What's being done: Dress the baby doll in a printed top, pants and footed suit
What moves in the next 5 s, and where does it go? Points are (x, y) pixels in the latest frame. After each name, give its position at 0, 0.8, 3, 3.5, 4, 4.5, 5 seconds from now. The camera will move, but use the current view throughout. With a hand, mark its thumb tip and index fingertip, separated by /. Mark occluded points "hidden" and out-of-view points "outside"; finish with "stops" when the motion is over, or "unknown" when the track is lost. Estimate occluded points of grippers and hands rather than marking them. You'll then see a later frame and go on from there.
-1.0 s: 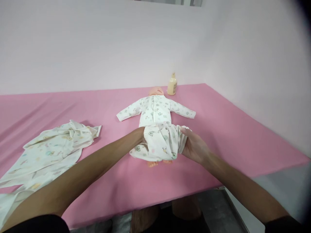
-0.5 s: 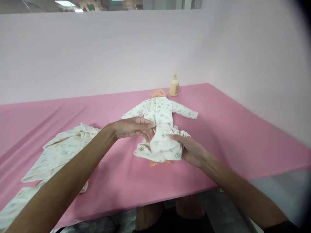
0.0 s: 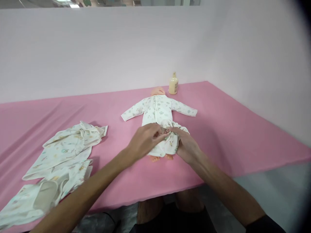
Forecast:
white printed baby pants: (165, 142) (165, 150) (169, 160) (175, 158) (178, 157) (173, 149) (179, 143)
left hand: (166, 135)/(160, 138) (161, 137)/(172, 136) (171, 135)/(179, 127) (169, 134)/(178, 126) (169, 136)/(179, 129) (170, 136)/(180, 128) (184, 149)/(177, 140)
right hand: (168, 128)/(168, 133) (165, 151)/(164, 141) (177, 160)/(178, 148) (191, 154)/(189, 145) (195, 157)/(198, 144) (183, 138)/(181, 133) (189, 135)/(182, 132)

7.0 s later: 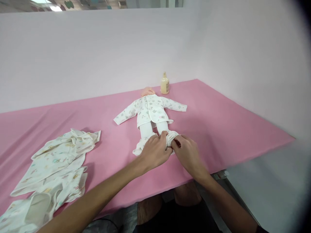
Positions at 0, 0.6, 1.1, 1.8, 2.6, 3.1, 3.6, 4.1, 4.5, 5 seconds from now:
white printed baby pants: (168, 140) (169, 140) (167, 138) (159, 144) (158, 134) (157, 135) (158, 135) (157, 131) stops
left hand: (167, 147)/(168, 139) (162, 147)/(167, 136) (165, 146)/(165, 123) (141, 145)/(141, 143) (141, 121)/(137, 125) (139, 137)/(140, 129) (140, 138)/(141, 132) (135, 123)/(134, 121) (135, 124)/(132, 121) (135, 122)/(136, 123)
right hand: (176, 142)/(174, 147) (180, 147)/(179, 147) (171, 148)/(169, 131) (173, 128)/(169, 125) (169, 119)/(172, 122) (172, 132)/(169, 128) (172, 132)/(171, 131) (171, 115)/(171, 115) (169, 115)/(169, 117) (170, 115)/(169, 114)

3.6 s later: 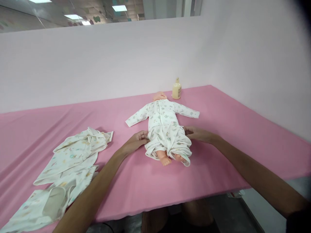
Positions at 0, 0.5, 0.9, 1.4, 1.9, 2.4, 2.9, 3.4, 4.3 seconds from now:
white printed baby top: (162, 112) (162, 112) (162, 112) (162, 112) (162, 112) (162, 112) (162, 110) (161, 105) (162, 105)
left hand: (150, 142)/(152, 136) (146, 126)/(146, 124) (146, 127)/(143, 125) (146, 125)/(147, 126) (150, 127)/(151, 120) (146, 126)/(150, 124) (151, 129)/(149, 121) (148, 113)/(146, 117) (145, 119)/(144, 121)
right hand: (184, 139)/(183, 138) (183, 121)/(183, 121) (180, 121)/(180, 122) (182, 121)/(181, 120) (181, 119)/(174, 116) (179, 119)/(178, 121) (175, 117)/(172, 111) (163, 98)/(171, 102) (178, 112)/(183, 113)

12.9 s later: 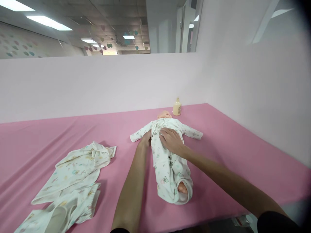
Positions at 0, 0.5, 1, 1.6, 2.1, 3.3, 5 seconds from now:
right hand: (162, 135)/(160, 135) (159, 136)/(155, 135) (159, 134)/(159, 133) (156, 140)/(152, 139) (153, 136)/(152, 138) (158, 140)/(158, 139) (176, 137)/(177, 141)

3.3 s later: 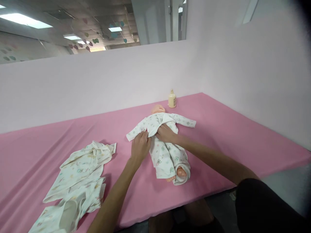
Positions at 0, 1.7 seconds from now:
left hand: (147, 138)/(149, 140) (174, 122)/(174, 123)
right hand: (155, 132)/(154, 132) (172, 128)/(173, 132)

